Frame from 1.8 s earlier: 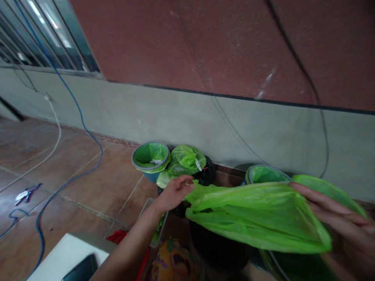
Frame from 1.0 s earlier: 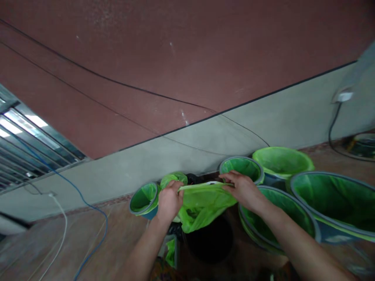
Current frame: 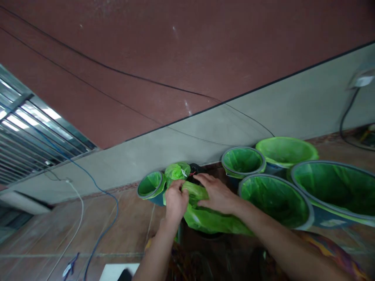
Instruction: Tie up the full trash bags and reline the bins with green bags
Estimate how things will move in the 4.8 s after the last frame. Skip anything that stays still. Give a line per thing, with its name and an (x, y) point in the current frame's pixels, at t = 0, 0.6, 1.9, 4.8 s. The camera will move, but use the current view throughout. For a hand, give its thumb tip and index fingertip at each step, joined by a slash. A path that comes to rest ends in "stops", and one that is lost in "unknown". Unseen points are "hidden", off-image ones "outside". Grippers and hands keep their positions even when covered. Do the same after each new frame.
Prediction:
empty green trash bag: (208, 215) (203, 208) (197, 201) (209, 213)
left hand: (182, 189)/(186, 183) (163, 205)/(167, 197) (152, 214)/(156, 204) (201, 213)/(205, 215)
right hand: (204, 201)/(196, 177) (228, 183)/(226, 184) (237, 184)/(234, 183) (214, 208)/(213, 213)

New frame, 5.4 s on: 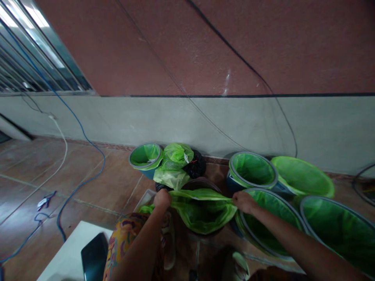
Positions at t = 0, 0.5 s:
left hand: (166, 197)/(167, 196) (191, 202)/(193, 198)
right hand: (234, 200)/(234, 203) (214, 201)/(210, 202)

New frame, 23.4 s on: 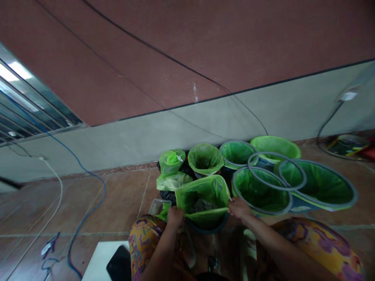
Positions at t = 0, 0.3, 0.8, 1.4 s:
right hand: (227, 205)/(228, 208) (228, 206)/(229, 211) (227, 201)/(229, 204) (229, 188)/(228, 193)

